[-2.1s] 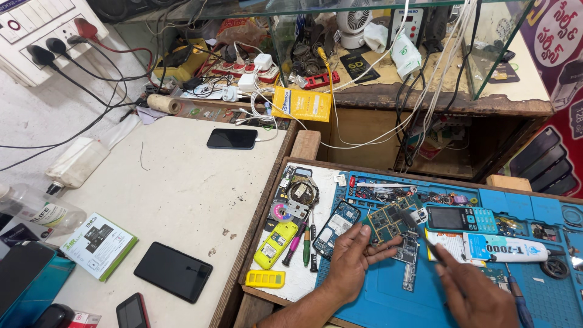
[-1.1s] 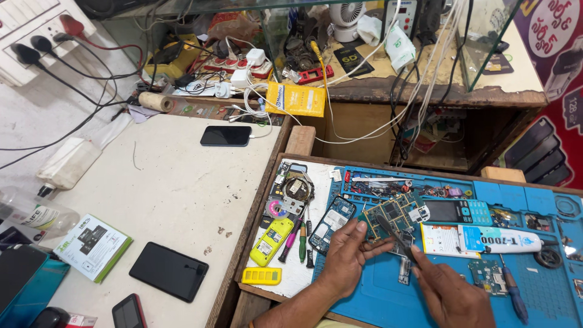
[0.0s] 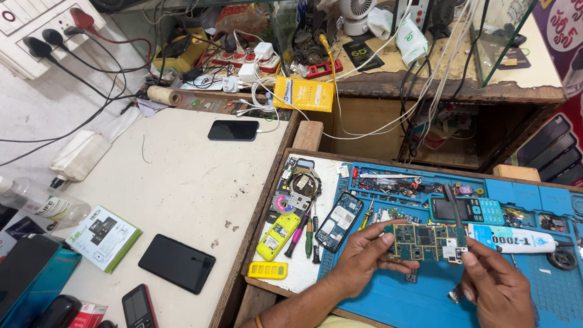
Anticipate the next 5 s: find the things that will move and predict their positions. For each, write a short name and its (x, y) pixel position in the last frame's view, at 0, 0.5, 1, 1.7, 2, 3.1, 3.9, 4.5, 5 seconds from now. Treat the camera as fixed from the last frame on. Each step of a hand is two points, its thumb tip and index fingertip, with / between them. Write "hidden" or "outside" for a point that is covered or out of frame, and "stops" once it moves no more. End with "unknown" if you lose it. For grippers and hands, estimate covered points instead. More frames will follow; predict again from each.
green phone circuit board with gold outlines: (426, 242) (422, 241) (434, 249) (431, 264) (430, 242) (403, 203) (375, 185) (407, 214) (404, 213)
dark toothbrush-style cleaning brush: (461, 233) (454, 240) (470, 234) (460, 234) (474, 232) (415, 257) (449, 240) (431, 248) (438, 244)
left hand: (388, 234)/(406, 223) (383, 228)/(398, 216) (403, 253)/(422, 251) (405, 275)/(427, 248) (389, 238)/(408, 233) (369, 219)/(387, 228) (351, 207)/(369, 208) (375, 228)/(395, 230) (377, 229)/(395, 231)
right hand: (467, 255)/(463, 239) (459, 257)/(454, 242) (468, 254)/(468, 240) (458, 257)/(456, 239) (471, 257)/(472, 235) (425, 274)/(420, 246) (457, 263)/(457, 237) (431, 267)/(429, 245) (441, 264)/(441, 240)

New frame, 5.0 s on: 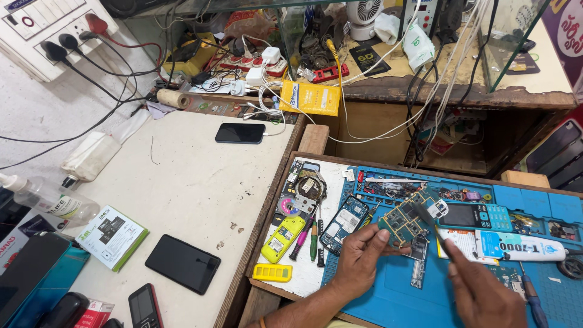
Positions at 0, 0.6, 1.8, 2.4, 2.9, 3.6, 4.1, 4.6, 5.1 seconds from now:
green phone circuit board with gold outlines: (411, 217) (418, 220) (409, 219) (400, 207) (396, 207) (397, 201) (401, 206) (406, 211) (417, 225)
dark toothbrush-style cleaning brush: (445, 248) (461, 250) (449, 247) (434, 257) (455, 241) (428, 253) stops
left hand: (383, 233)/(402, 234) (395, 242)/(402, 231) (378, 227)/(394, 227) (370, 219)/(385, 222) (365, 217)/(379, 223) (365, 216)/(377, 221) (368, 218)/(382, 224) (375, 225)/(390, 222) (388, 234)/(401, 235)
right hand: (449, 269)/(448, 244) (460, 266)/(462, 240) (449, 269)/(451, 244) (439, 278)/(434, 253) (457, 266)/(456, 239) (433, 274)/(435, 244) (429, 275)/(430, 247) (424, 276)/(424, 251) (427, 274)/(427, 246)

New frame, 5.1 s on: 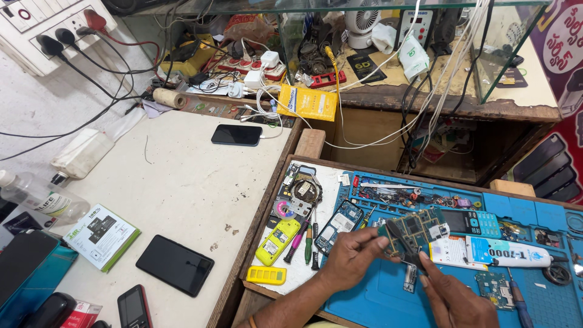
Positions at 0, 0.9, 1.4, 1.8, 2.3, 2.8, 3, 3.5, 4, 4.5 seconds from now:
green phone circuit board with gold outlines: (413, 231) (412, 231) (406, 224) (399, 215) (401, 219) (403, 219) (399, 217) (395, 213) (392, 212) (409, 241)
dark toothbrush-style cleaning brush: (419, 262) (420, 261) (418, 261) (419, 258) (430, 268) (354, 326) (364, 319) (462, 245) (455, 250) (461, 245)
left hand: (384, 240)/(397, 241) (380, 238)/(393, 241) (376, 236)/(390, 234) (368, 229)/(382, 228) (368, 229)/(381, 235) (374, 228)/(386, 233) (370, 227)/(383, 231) (362, 220)/(374, 229) (357, 216)/(373, 225) (368, 227)/(386, 238)
right hand: (421, 281)/(422, 253) (421, 283)/(422, 257) (423, 284)/(423, 254) (423, 284)/(423, 251) (438, 304)/(424, 285) outside/(404, 316) outside/(406, 319) (457, 270)/(455, 259) (454, 271)/(463, 242) (453, 271)/(454, 251)

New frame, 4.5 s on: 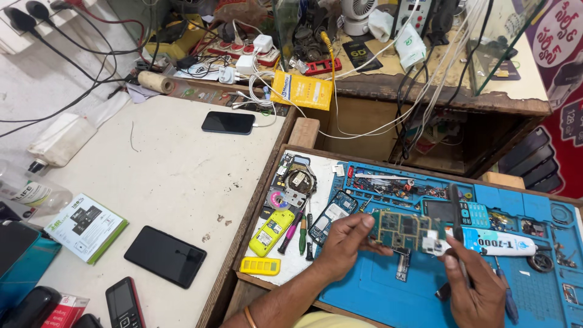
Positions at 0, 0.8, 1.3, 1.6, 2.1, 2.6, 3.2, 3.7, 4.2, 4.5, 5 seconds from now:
green phone circuit board with gold outlines: (408, 232) (421, 241) (419, 242) (420, 246) (418, 246) (414, 249) (414, 251) (407, 254) (407, 256) stops
dark toothbrush-style cleaning brush: (459, 237) (445, 243) (445, 243) (446, 245) (446, 243) (440, 241) (440, 238) (437, 243) (431, 242) stops
left hand: (368, 219)/(386, 229) (384, 236)/(393, 222) (399, 264)/(394, 213) (401, 269)/(395, 223) (402, 271)/(393, 225) (404, 278)/(397, 230) (405, 279)/(397, 231) (405, 280)/(399, 233) (408, 283)/(406, 240) (407, 283)/(404, 243) (410, 287)/(412, 241)
right hand: (450, 263)/(452, 243) (458, 254)/(444, 251) (456, 254)/(443, 253) (459, 253)/(444, 254) (458, 253)/(442, 251) (453, 255)/(441, 253) (454, 261)/(443, 256) (447, 265)/(437, 262) (442, 264)/(433, 263) stops

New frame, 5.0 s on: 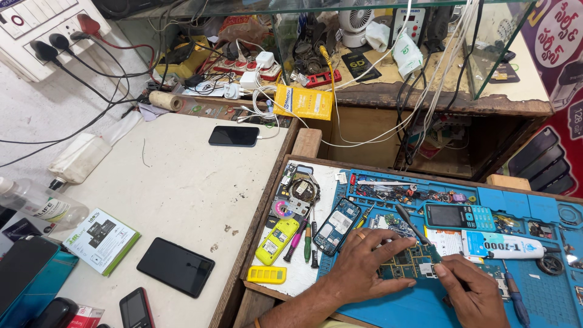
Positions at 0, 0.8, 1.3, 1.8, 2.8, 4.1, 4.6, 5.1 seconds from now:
green phone circuit board with gold outlines: (409, 262) (413, 252) (420, 250) (389, 215) (394, 223) (398, 229) (394, 222) (391, 223)
dark toothbrush-style cleaning brush: (429, 246) (440, 239) (446, 240) (442, 244) (423, 252) (426, 257) (424, 255) (417, 258)
left hand: (410, 289)/(409, 244) (409, 283)/(399, 228) (407, 279)/(399, 228) (384, 238)/(367, 201) (389, 248)/(374, 210) (392, 254)/(378, 218) (389, 248)/(373, 214) (389, 249)/(372, 215)
right hand: (440, 268)/(434, 270) (452, 261)/(443, 260) (460, 256)/(446, 257) (448, 263)/(449, 239) (436, 272)/(433, 251) (427, 277)/(428, 248) (430, 271)/(427, 246) (424, 278)/(418, 257)

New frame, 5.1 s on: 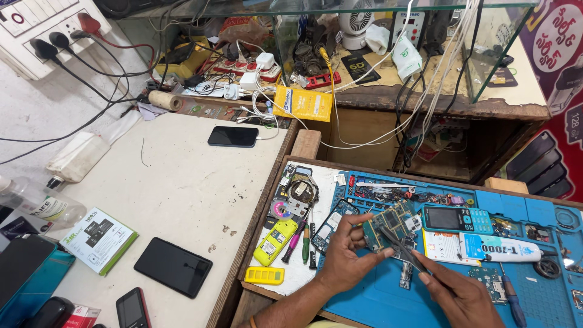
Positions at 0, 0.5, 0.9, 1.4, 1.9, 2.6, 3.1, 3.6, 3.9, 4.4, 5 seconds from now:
green phone circuit board with gold outlines: (391, 226) (388, 223) (390, 227) (389, 228) (395, 230) (424, 257) (408, 277) (368, 220) (394, 211) (409, 212) (417, 215)
dark toothbrush-style cleaning brush: (416, 261) (412, 263) (438, 246) (434, 250) (460, 236) (452, 241) (433, 243) (418, 255) (433, 253) (450, 243) (429, 254)
left hand: (388, 252)/(372, 218) (384, 249)/(368, 214) (387, 252)/(370, 218) (387, 252)/(369, 218) (389, 256)/(374, 218) (401, 299)/(409, 243) (388, 319)/(416, 239) (330, 217)/(376, 203) (362, 212)/(404, 188) (370, 194)/(430, 190) (375, 202)/(435, 193)
right hand: (423, 281)/(417, 260) (418, 283)/(415, 254) (443, 265)/(445, 243) (438, 270)/(439, 246) (463, 258)/(462, 234) (460, 259)/(449, 263) (425, 276)/(426, 267) (424, 277)/(425, 253) (439, 274)/(440, 250) (449, 267)/(454, 246) (431, 276)/(434, 253)

